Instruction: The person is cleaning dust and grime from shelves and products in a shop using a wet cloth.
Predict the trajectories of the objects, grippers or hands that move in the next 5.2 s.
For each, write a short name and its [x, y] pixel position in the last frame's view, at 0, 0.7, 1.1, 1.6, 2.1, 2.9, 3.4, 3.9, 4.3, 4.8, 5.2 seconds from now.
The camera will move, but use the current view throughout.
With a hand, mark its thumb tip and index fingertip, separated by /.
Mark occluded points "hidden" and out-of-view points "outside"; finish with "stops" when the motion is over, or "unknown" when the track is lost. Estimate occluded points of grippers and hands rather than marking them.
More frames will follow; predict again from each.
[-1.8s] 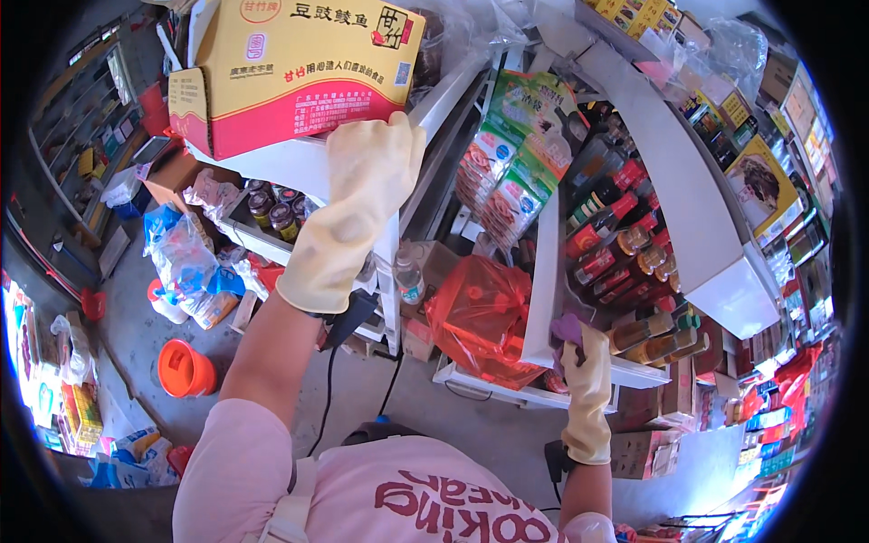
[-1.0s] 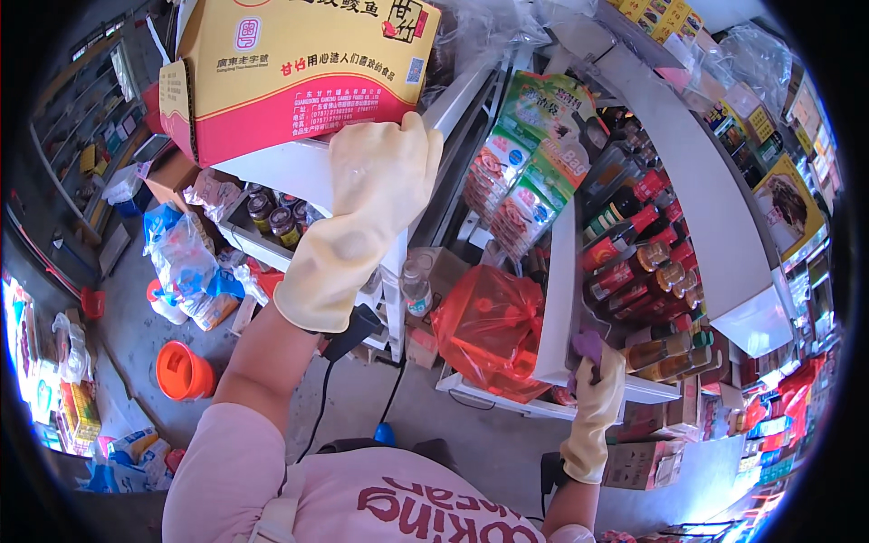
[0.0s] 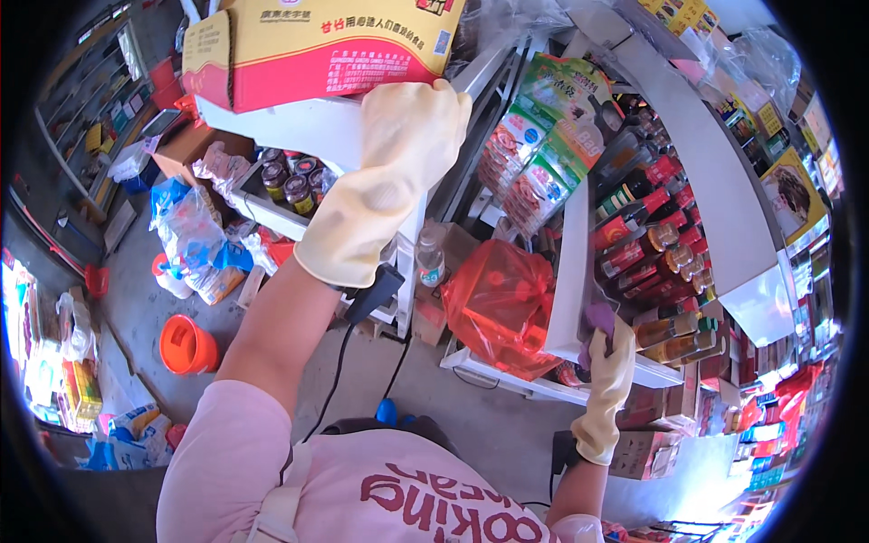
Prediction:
purple cleaning cloth: [599, 320] [462, 360] [379, 348] [252, 235] [256, 179] [257, 180] [260, 180] [267, 200] [270, 206] [260, 248] [238, 283]
left hand: [452, 105]/[438, 118] [304, 361]/[303, 359] [277, 453]/[279, 455] [220, 424]/[228, 428] [180, 399]/[186, 404] [168, 225]/[170, 232] [178, 184]/[185, 180] [229, 133]/[233, 137] [271, 137]/[274, 139] [346, 64]/[349, 67] [404, 60]/[411, 60]
right hand: [603, 331]/[603, 315] [482, 353]/[478, 333] [389, 328]/[381, 321] [254, 217]/[257, 211] [251, 200]/[249, 189] [248, 198]/[251, 188] [250, 198]/[252, 190] [252, 216]/[260, 201] [251, 221]/[261, 207] [243, 255]/[250, 246] [230, 281]/[235, 285]

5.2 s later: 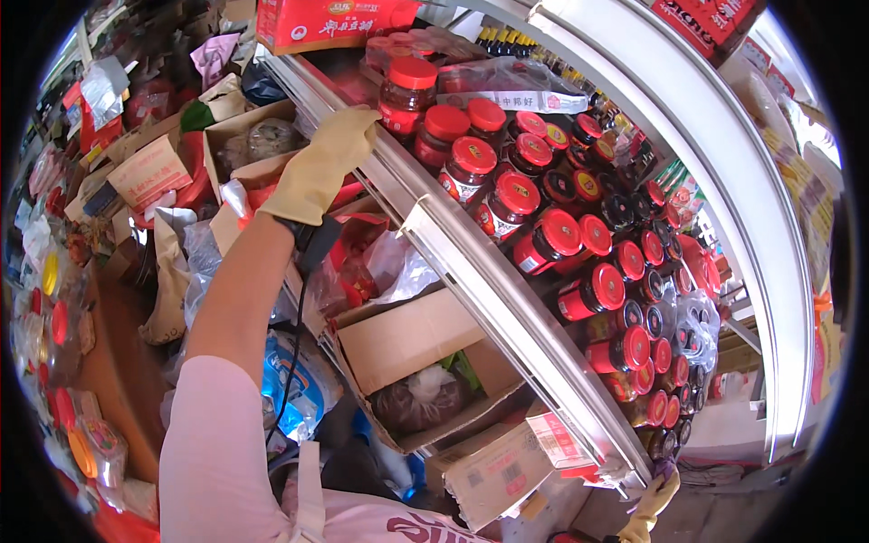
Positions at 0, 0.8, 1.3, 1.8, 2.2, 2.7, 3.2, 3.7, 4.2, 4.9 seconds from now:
purple cleaning cloth: [664, 470] [626, 420] [581, 168] [567, 85] [548, 62] [489, 38] [494, 45] [498, 52] [533, 58] [495, 85]
left hand: [370, 123]/[377, 114] [377, 123]/[377, 123] [365, 109]/[369, 104] [350, 85]/[347, 90] stops
right hand: [662, 478]/[673, 468] [651, 429]/[657, 397] [595, 138]/[591, 134] [576, 53]/[583, 52] [551, 41]/[560, 38] [489, 33]/[483, 24] [534, 83]/[521, 81] [513, 60]/[508, 53] [531, 51]/[531, 49] [529, 111]/[530, 101]

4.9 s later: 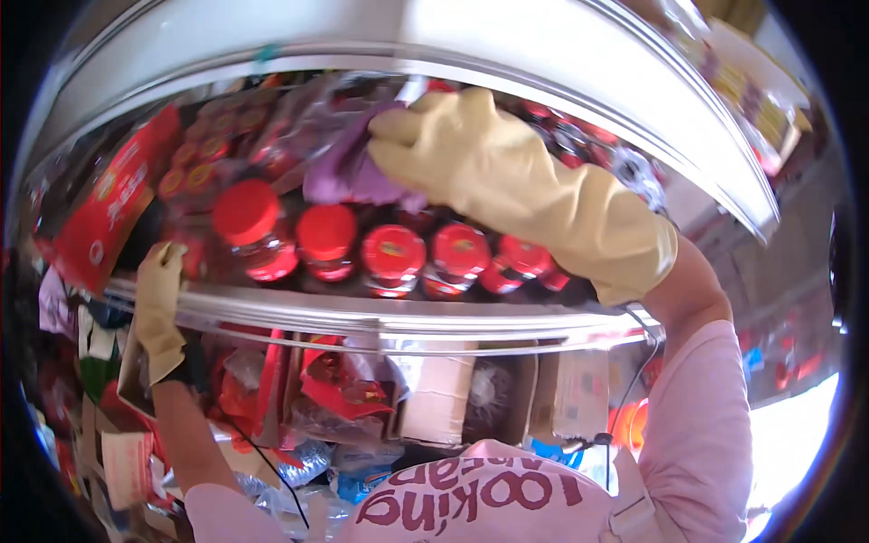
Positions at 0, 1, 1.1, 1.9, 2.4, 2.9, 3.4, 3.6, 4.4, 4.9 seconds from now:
purple cleaning cloth: [353, 166] [707, 344] [709, 341] [655, 313] [673, 343] [676, 295] [678, 295] [682, 319] [712, 342] [707, 317]
left hand: [178, 248]/[180, 250] [620, 314]/[623, 293] [624, 310]/[629, 292] [621, 311]/[619, 287] [621, 306]/[622, 292] [596, 298]/[599, 293] [609, 281]/[594, 294] [595, 285]/[594, 282] [651, 295]/[635, 290] [645, 306]/[633, 303]
right hand: [417, 168]/[409, 155] [723, 345]/[723, 332] [722, 342]/[724, 329] [655, 305]/[652, 296] [684, 335]/[683, 328] [677, 297]/[676, 284] [680, 296]/[681, 281] [687, 313]/[684, 302] [719, 338]/[713, 332] [713, 311]/[706, 306]

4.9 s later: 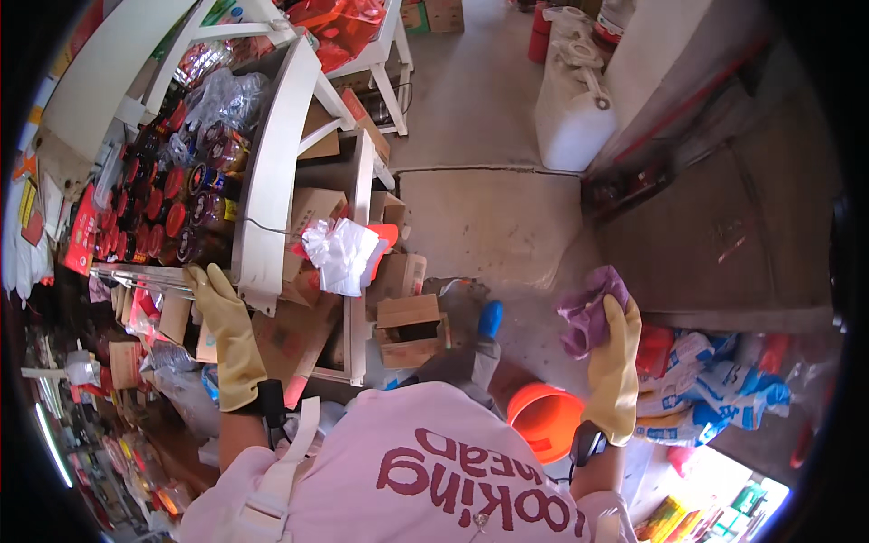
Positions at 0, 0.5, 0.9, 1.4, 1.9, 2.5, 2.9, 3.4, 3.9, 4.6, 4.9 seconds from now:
purple cleaning cloth: [591, 311] [508, 148] [439, 77] outside [302, 35] outside [194, 4] [182, 30] [137, 71] [96, 76] [146, 50]
left hand: [212, 267]/[193, 263] [194, 301]/[184, 292] [251, 199]/[232, 198] [275, 235]/[252, 250] [279, 221]/[258, 233] [285, 209]/[269, 230] [285, 206]/[268, 226] [285, 201]/[269, 222] [287, 204]/[269, 222] [281, 204]/[269, 218] [287, 196]/[273, 211]
right hand: [610, 300]/[602, 281] [517, 129]/[508, 123] [441, 66]/[427, 68] outside [301, 30]/[288, 20] [195, 2]/outside [193, 0]/outside [181, 24]/[174, 22] [147, 87]/[137, 86] [86, 103]/[82, 105] [155, 64]/[137, 67]

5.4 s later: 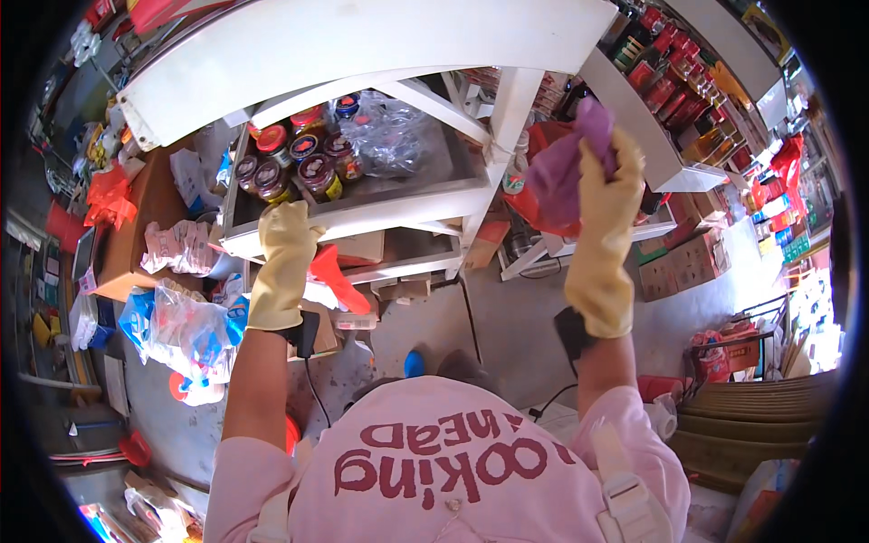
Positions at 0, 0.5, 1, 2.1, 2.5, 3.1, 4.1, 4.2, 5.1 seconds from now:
purple cleaning cloth: [570, 163] [491, 209] [503, 200] [475, 214] [478, 200] [467, 198] [314, 216] [304, 220] [435, 216]
right hand: [585, 144]/[597, 121] [503, 192]/[505, 177] [510, 194]/[513, 182] [464, 224]/[463, 214] [474, 198]/[477, 183] [462, 201]/[455, 189] [311, 230]/[309, 215] [303, 232]/[301, 220] [435, 221]/[433, 215]

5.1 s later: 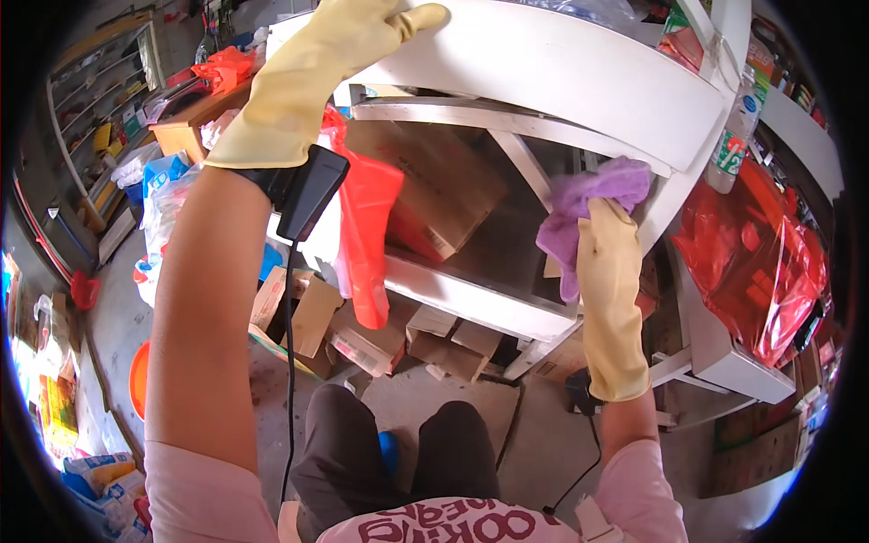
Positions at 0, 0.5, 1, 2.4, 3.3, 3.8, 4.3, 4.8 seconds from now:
purple cleaning cloth: [587, 210] [404, 108] [478, 160] [393, 110] [562, 234] [516, 187] [571, 235] [534, 195]
left hand: [438, 18]/[396, 18] [432, 17]/[387, 18] [437, 12]/outside [444, 13]/[410, 15] [446, 16]/[409, 12] [437, 10]/[397, 11] [439, 10]/[400, 14] [444, 18]/[409, 15]
right hand: [584, 218]/[583, 208] [406, 113]/[407, 104] [500, 161]/[498, 144] [401, 116]/[400, 99] [584, 206]/[594, 190] [511, 153]/[520, 136] [560, 225]/[569, 192] [528, 177]/[543, 133]

